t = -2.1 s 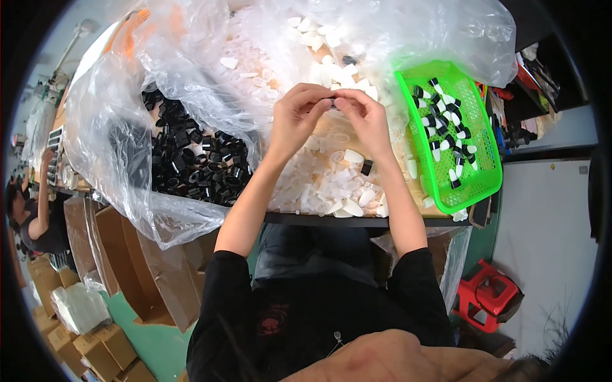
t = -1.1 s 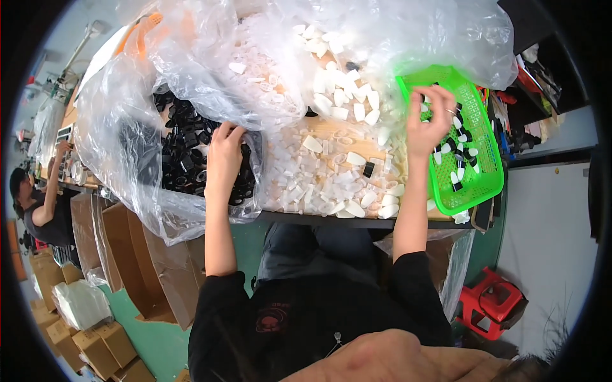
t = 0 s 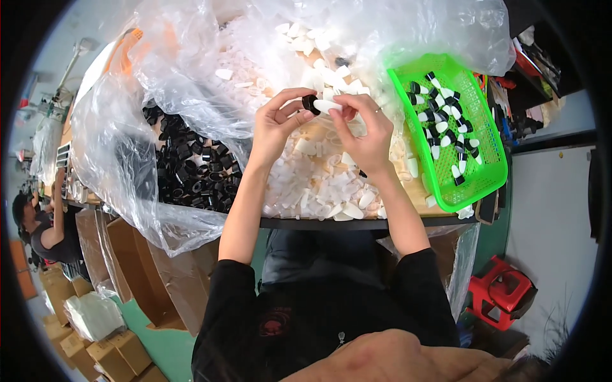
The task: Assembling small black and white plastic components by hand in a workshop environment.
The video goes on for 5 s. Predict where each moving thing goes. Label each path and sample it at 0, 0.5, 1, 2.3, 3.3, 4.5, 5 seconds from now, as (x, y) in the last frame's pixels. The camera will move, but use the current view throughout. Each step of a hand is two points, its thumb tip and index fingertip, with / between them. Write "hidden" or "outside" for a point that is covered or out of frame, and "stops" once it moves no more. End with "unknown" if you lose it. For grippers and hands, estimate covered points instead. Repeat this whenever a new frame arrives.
black plastic collar: (310, 104) (316, 112) (321, 108) (322, 105) (297, 100) (315, 111) (304, 104)
white plastic tip: (327, 106) (325, 110) (312, 107) (308, 111) (297, 100) (315, 111) (304, 104)
left hand: (312, 115)/(312, 93) (309, 114)/(316, 96) (302, 109)/(303, 93) (306, 108)/(312, 113) (301, 110)/(300, 91) (315, 121)/(313, 104) (303, 114)/(301, 98)
right hand: (334, 111)/(339, 99) (324, 116)/(329, 99) (318, 118)/(333, 101) (325, 114)/(325, 107) (338, 133)/(332, 127) (329, 115)/(327, 111) (332, 121)/(333, 118)

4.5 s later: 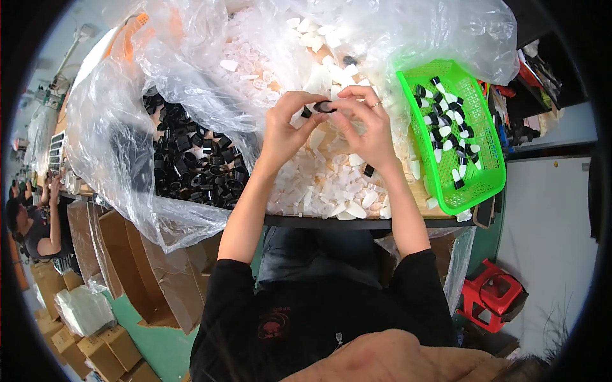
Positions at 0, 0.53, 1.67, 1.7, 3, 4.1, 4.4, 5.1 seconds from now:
black plastic collar: (325, 107) (313, 100) (332, 109) (332, 108) hidden hidden hidden hidden
white plastic tip: (325, 107) (313, 100) hidden hidden hidden hidden hidden hidden
white plastic tip: hidden hidden hidden hidden (341, 95) (322, 100) (320, 103) (317, 104)
left hand: (323, 117)/(323, 100) (311, 110)/(310, 94) (327, 112)/(329, 106) (327, 112)/(329, 106) (318, 99)/(323, 85) (316, 100)/(316, 93) (321, 105)/(321, 104) (323, 106)/(326, 108)
right hand: (339, 113)/(338, 108) (339, 119)/(341, 115) (333, 115)/(333, 104) (334, 114)/(333, 105) (346, 102)/(351, 96) (333, 111)/(349, 97) (334, 112)/(342, 101) (339, 108)/(336, 101)

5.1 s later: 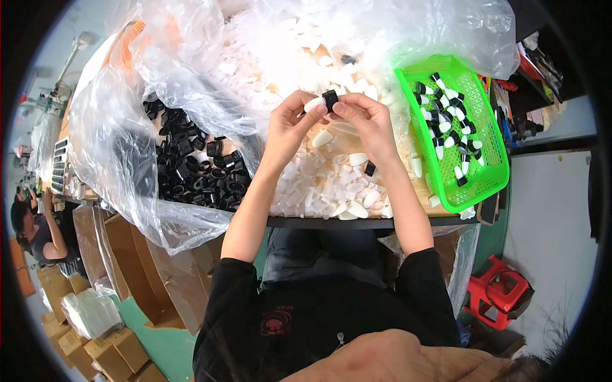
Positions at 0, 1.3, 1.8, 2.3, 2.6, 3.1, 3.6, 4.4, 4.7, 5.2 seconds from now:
black plastic collar: (330, 99) (324, 104) (321, 102) (296, 88) (303, 93) (324, 104) (326, 103) (402, 78) (441, 90) hidden
white plastic tip: (315, 105) (325, 104) (321, 102) (296, 88) (303, 93) hidden hidden hidden hidden hidden
left hand: (320, 107)/(323, 108) (322, 113)/(318, 99) (319, 110)/(314, 95) (298, 98)/(291, 84) (304, 105)/(301, 89) (325, 112)/(326, 100) (322, 111)/(326, 99) (299, 122)/(306, 114) (230, 148)/(229, 145) (230, 145)/(227, 142)
right hand: (337, 108)/(333, 101) (354, 105)/(352, 99) (341, 111)/(337, 105) (307, 139)/(297, 132) (317, 127)/(309, 118) (332, 107)/(333, 99) (330, 106)/(329, 98) (405, 80)/(405, 78) (433, 84)/(438, 78) (348, 98)/(352, 93)

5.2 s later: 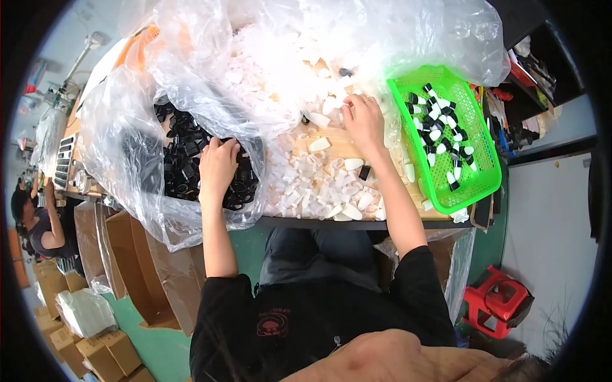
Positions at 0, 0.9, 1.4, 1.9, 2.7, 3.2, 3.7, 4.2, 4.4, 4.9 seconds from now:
black plastic collar: hidden (308, 92) (312, 103) (319, 106) (323, 110) (326, 114) (327, 114) (335, 103) (331, 107) (334, 103)
white plastic tip: hidden (336, 103) (336, 105) (334, 107) (337, 113) (339, 116) (339, 115) (323, 106) (322, 109) (320, 110)
left hand: (233, 149)/(230, 146) (307, 100)/(308, 84) (315, 112)/(312, 97) (316, 113)/(317, 99) (314, 109)/(318, 107) (316, 113)/(320, 109) (317, 114)/(319, 111) (311, 112)/(311, 110) (320, 110)/(321, 108) (312, 108)/(313, 111)
right hand: (345, 107)/(348, 103) (343, 105)/(343, 100) (346, 109)/(348, 102) (343, 111)/(345, 103) (334, 114)/(338, 106) (334, 116)/(337, 109) (335, 115)/(340, 108) (331, 114)/(346, 100) (332, 117)/(348, 103) (337, 114)/(339, 106)

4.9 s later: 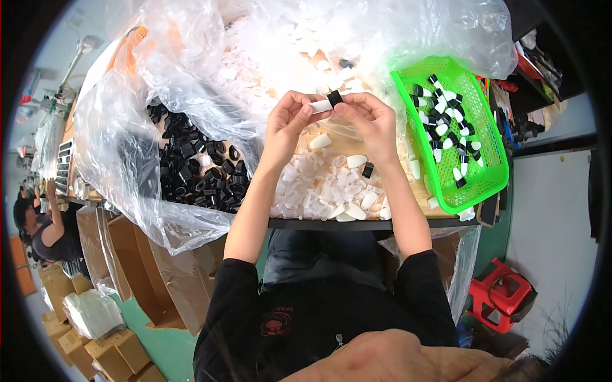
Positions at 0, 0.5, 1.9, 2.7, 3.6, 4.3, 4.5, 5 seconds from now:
black plastic collar: (335, 98) (332, 101) (327, 106) (289, 89) (317, 107) (324, 106) stops
white plastic tip: (320, 106) (319, 108) (328, 106) (289, 89) (317, 107) hidden hidden hidden
left hand: (311, 105)/(313, 107) (317, 107)/(319, 112) (324, 118)/(323, 101) (296, 95)/(287, 84) (318, 117)/(314, 101) (321, 113)/(321, 103) stops
right hand: (338, 110)/(340, 101) (336, 108)/(333, 102) (351, 108)/(355, 100) (320, 140)/(317, 136) (338, 119)/(337, 111) (333, 113)/(331, 99) (330, 114)/(329, 105) (326, 114)/(325, 102)

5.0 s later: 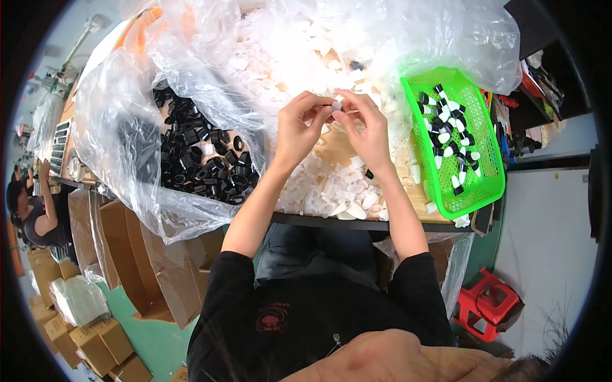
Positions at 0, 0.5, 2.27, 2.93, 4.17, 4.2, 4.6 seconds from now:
black plastic collar: (337, 105) (457, 110) hidden hidden hidden hidden hidden
white plastic tip: hidden hidden (341, 111) (325, 102) (321, 104) (321, 105) (320, 110)
left hand: (330, 109)/(332, 104) (240, 134)/(237, 134) (322, 106)/(334, 96) (319, 100)/(323, 95) (325, 105)/(328, 106) (325, 106)/(328, 105) (327, 110)/(329, 102)
right hand: (337, 112)/(337, 101) (456, 98)/(457, 95) (336, 114)/(341, 106) (336, 112)/(350, 102) (340, 111)/(338, 105) (340, 111)/(338, 105) (345, 109)/(340, 108)

